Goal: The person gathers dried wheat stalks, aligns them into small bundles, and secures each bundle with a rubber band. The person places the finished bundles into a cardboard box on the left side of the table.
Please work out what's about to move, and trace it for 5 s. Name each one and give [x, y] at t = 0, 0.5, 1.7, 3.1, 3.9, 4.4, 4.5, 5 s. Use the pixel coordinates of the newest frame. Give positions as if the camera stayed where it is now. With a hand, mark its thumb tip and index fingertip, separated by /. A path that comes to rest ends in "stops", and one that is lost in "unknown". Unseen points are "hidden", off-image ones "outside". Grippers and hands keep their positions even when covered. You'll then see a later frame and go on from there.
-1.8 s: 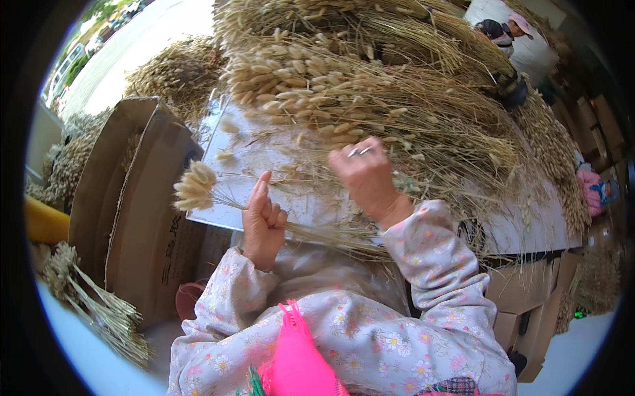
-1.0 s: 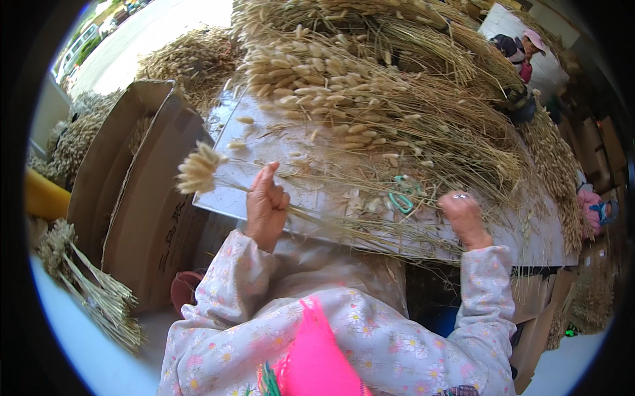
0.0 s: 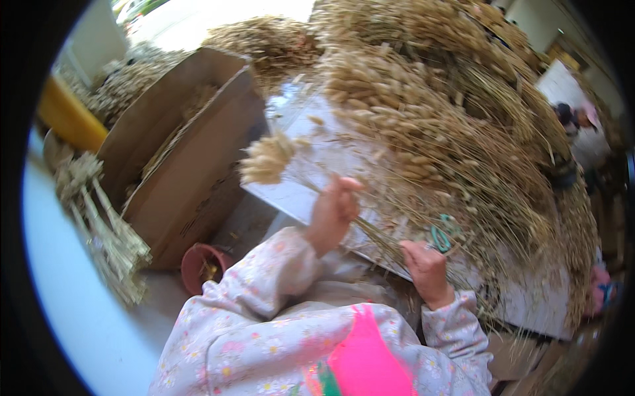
bundle of dried fluffy-headed stalks: [317, 191] [306, 192] [305, 196] [306, 201] [309, 199] stops
single dried stalk with plump head: hidden hidden hidden [351, 160] [352, 186] [334, 181] [326, 181] [325, 183]
left hand: [331, 175]/[355, 186] [317, 173]/[332, 186] [315, 177]/[325, 189] [324, 182]/[336, 183] [331, 181]/[341, 179] [339, 180]/[346, 180] [342, 181]/[350, 181] [335, 185]/[352, 177]
right hand: [404, 251]/[403, 246] [482, 186]/[483, 182] [491, 175]/[492, 154] [447, 209]/[447, 207] [395, 216]/[395, 215] [493, 248]/[494, 246] [500, 253]/[502, 248] [424, 235]/[422, 229]

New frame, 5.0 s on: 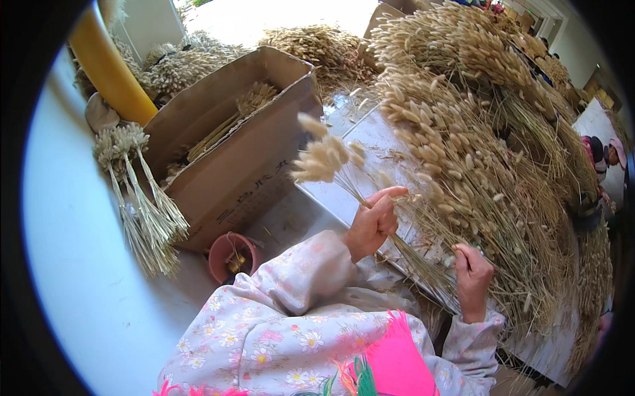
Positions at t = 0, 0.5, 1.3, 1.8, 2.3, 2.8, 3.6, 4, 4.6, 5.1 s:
bundle of dried fluffy-headed stalks: [365, 204] [362, 202] [361, 203] [344, 208] [346, 207] [344, 203] [344, 203] [339, 199] [336, 197] [326, 187]
single dried stalk with long pale head: hidden hidden hidden hidden hidden hidden hidden hidden [511, 245] [577, 291]
left hand: [387, 196]/[403, 191] [376, 194]/[399, 190] [371, 185]/[391, 189] [354, 185]/[359, 211] [364, 190]/[375, 195] [363, 188]/[372, 186] [363, 186]/[371, 186] [359, 185]/[367, 183] [353, 183]/[362, 178] [344, 174]/[350, 165]
right hand: [458, 255]/[457, 249] [458, 282]/[458, 276] [446, 279]/[446, 275] [474, 245]/[478, 241] [472, 232]/[472, 230] [440, 247]/[443, 235] [426, 238]/[429, 237] [497, 282]/[498, 278] [534, 271]/[534, 264] [603, 314]/[598, 304]

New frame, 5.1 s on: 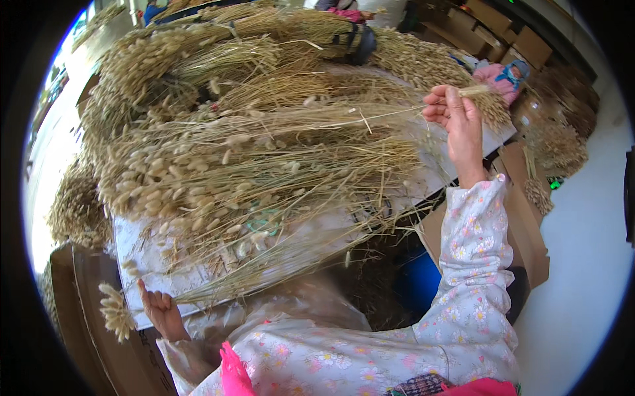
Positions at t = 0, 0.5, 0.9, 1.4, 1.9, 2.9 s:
left hand: [140, 290]/[138, 277] [144, 294]/[142, 282] [144, 284]/[148, 272] [144, 296]/[151, 277] [135, 296]/[144, 294] [145, 297]/[161, 305]
right hand: [450, 86]/[429, 89] [160, 166]/[155, 144] [213, 270]/[210, 268] [221, 290]/[215, 287] [302, 200]/[280, 195] [236, 65]/[237, 59]

